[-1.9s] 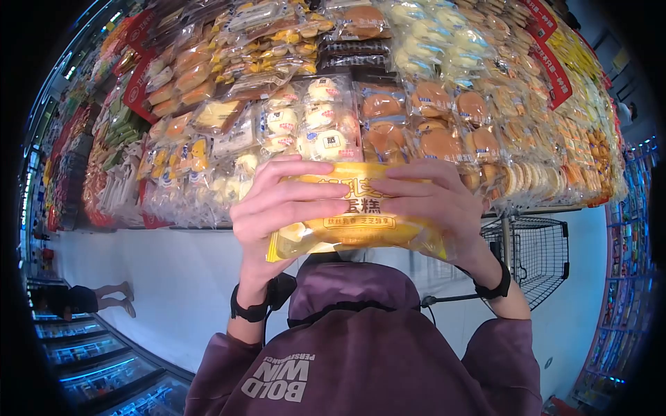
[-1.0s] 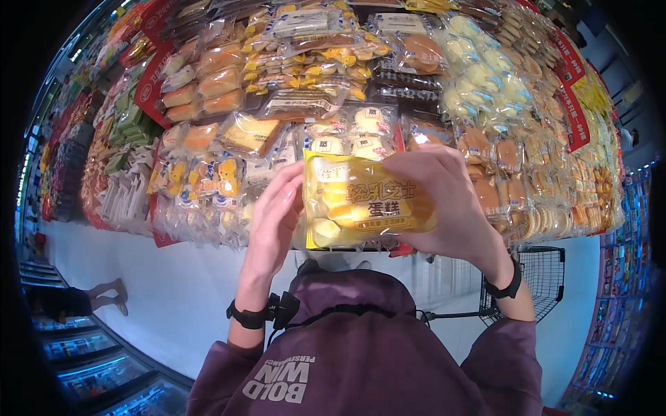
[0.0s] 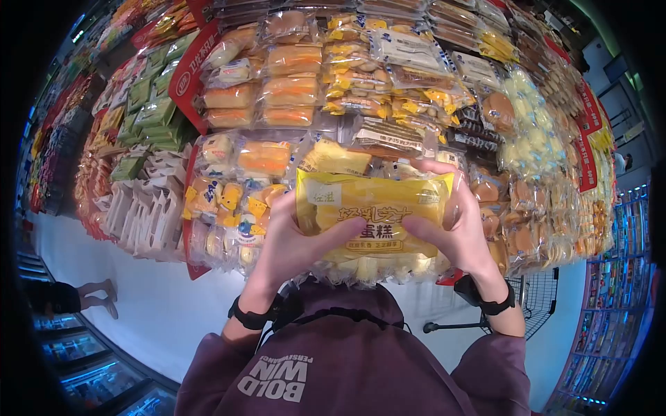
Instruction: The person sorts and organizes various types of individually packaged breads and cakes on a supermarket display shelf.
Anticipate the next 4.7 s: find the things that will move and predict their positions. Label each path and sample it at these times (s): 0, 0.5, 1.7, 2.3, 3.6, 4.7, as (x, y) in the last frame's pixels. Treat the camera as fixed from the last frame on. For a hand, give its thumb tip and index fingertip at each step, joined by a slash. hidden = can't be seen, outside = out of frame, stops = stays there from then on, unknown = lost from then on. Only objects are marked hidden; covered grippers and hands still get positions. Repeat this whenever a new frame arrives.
yellow cheesecake packet: (375, 213) (316, 209) (401, 3) (527, 38) hidden (493, 15)
left hand: (361, 226)/(355, 199) (317, 215)/(312, 194) (248, 181)/(262, 184) (320, 188)/(325, 189) (323, 192)/(329, 184) (294, 179)/(300, 172)
right hand: (401, 226)/(418, 162) (343, 250)/(316, 188) (422, 57)/(421, 10) (524, 59)/(524, 33) outside outside

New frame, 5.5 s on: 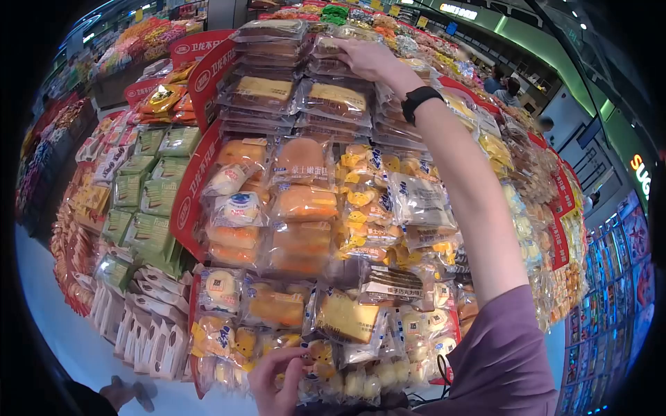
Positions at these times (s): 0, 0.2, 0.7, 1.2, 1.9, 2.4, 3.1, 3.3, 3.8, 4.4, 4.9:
sliced cake in clear wrapper: (331, 47) (334, 47) (402, 47) (452, 107) (455, 127) stops
sliced cake in clear wrapper: hidden hidden (340, 49) (340, 49) (340, 49) (340, 49) (340, 49) (340, 49) (329, 34) (329, 86) (336, 86)
left hand: (295, 359)/(298, 354) (293, 358)/(296, 353) (302, 366)/(305, 357) (339, 363)/(342, 352) (352, 359)/(353, 349) (334, 361)/(337, 356) (317, 364)/(318, 354) (306, 367)/(310, 356) (275, 378)/(279, 369) (267, 371)/(270, 364) (263, 367)/(266, 360)
right hand: (336, 58)/(335, 41) (329, 66)/(335, 40) (390, 45)/(397, 34) (456, 129)/(459, 96) (462, 137)/(456, 116) (458, 105)/(459, 87) (408, 79)/(414, 67) (378, 68)/(381, 38) (344, 47)/(338, 29) (325, 86)/(327, 70) (401, 81)/(401, 70)

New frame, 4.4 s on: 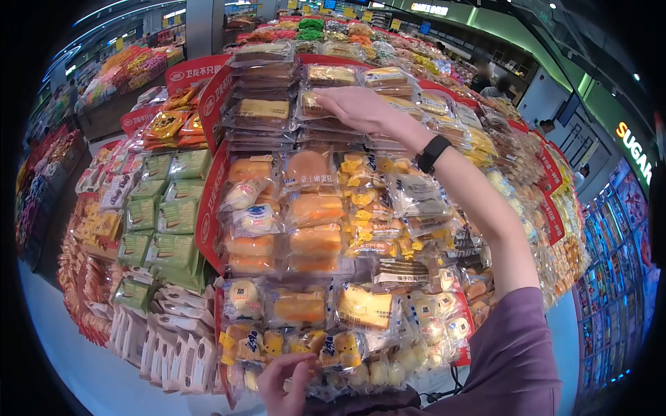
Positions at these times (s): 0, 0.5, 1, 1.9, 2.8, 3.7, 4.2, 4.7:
white quinoa toast packet: (416, 196) (416, 196) (416, 196) (438, 247) (471, 356) (510, 334) (523, 332) (520, 334)
left hand: (300, 363)/(302, 357) (296, 360)/(298, 354) (301, 363)/(304, 357) (371, 366)/(380, 357) (470, 358)/(471, 348) (510, 337)/(506, 330) (529, 336)/(519, 315) (524, 339)/(529, 329)
right hand: (322, 103)/(321, 88) (385, 89)/(383, 79) (396, 86)/(397, 68) (451, 262)/(450, 245) (482, 356)/(486, 344) (537, 320)/(542, 305) (525, 336)/(530, 325) (518, 336)/(518, 325)

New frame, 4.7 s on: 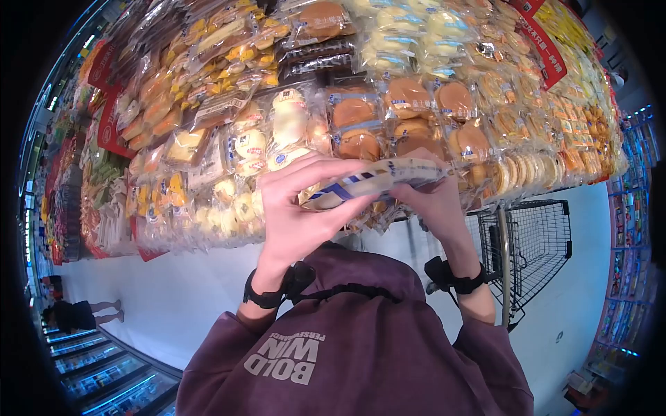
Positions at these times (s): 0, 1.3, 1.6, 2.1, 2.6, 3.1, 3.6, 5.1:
white quinoa toast packet: (373, 182) (361, 180) (356, 185) (319, 148) outside outside outside hidden
round brown cake in clear wrapper: (322, 20) (322, 20) (322, 20) (322, 20) (322, 20) (322, 20) (320, 23) (322, 177)
left hand: (366, 194)/(361, 167) (337, 193)/(332, 189) (338, 218)/(341, 206) (293, 179)/(274, 135) (220, 178)/(200, 153) (211, 166)/(194, 142) (208, 165)/(195, 144) (300, 203)/(291, 171)
right hand: (386, 191)/(390, 167) (378, 210)/(378, 182) (374, 239)/(374, 170) (337, 188)/(311, 114) outside (268, 22)/(268, 9) (269, 17)/outside (311, 199)/(325, 160)

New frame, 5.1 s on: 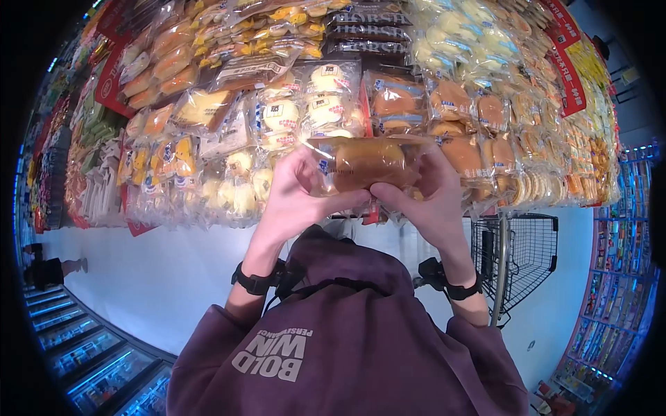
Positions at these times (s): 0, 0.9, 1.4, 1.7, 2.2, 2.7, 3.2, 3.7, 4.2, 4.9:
round brown cake in clear wrapper: (366, 164) (384, 169) (397, 181) (402, 170) (386, 181) (369, 177) (380, 177) (376, 176) (382, 184) (388, 174)
left hand: (357, 190)/(349, 154) (390, 187)/(379, 146) (351, 144)/(365, 125) (400, 210)/(387, 145) (383, 203)/(395, 151) (381, 205)/(370, 141) (379, 211)/(368, 172) (384, 200)/(376, 160) (387, 207)/(384, 172) (402, 200)/(400, 184)
right hand: (375, 189)/(391, 149) (431, 170)/(455, 125) (419, 196)/(425, 158) (407, 199)/(424, 150) (403, 205)/(418, 162) (401, 208)/(422, 159) (404, 201)/(437, 153) (409, 158)/(424, 125) (405, 147)/(414, 109) (419, 146)/(411, 135)

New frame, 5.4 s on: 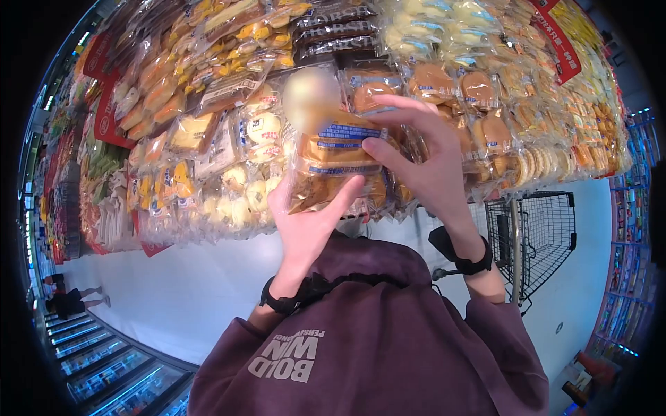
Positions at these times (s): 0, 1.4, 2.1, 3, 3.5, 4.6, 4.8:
round brown cake in clear wrapper: (338, 156) (376, 88) (382, 81) stops
left hand: (357, 179)/(337, 157) (377, 86)/(367, 90) (388, 79)/(365, 70) (380, 95)/(384, 67) (390, 100)/(396, 71) (380, 139)/(368, 80) (310, 198)/(308, 161)
right hand: (372, 140)/(378, 117) (424, 104)/(417, 85) (412, 105)/(396, 69) (432, 104)/(417, 69) (430, 169)/(418, 133) (411, 134)/(411, 75) (342, 158)/(332, 85)

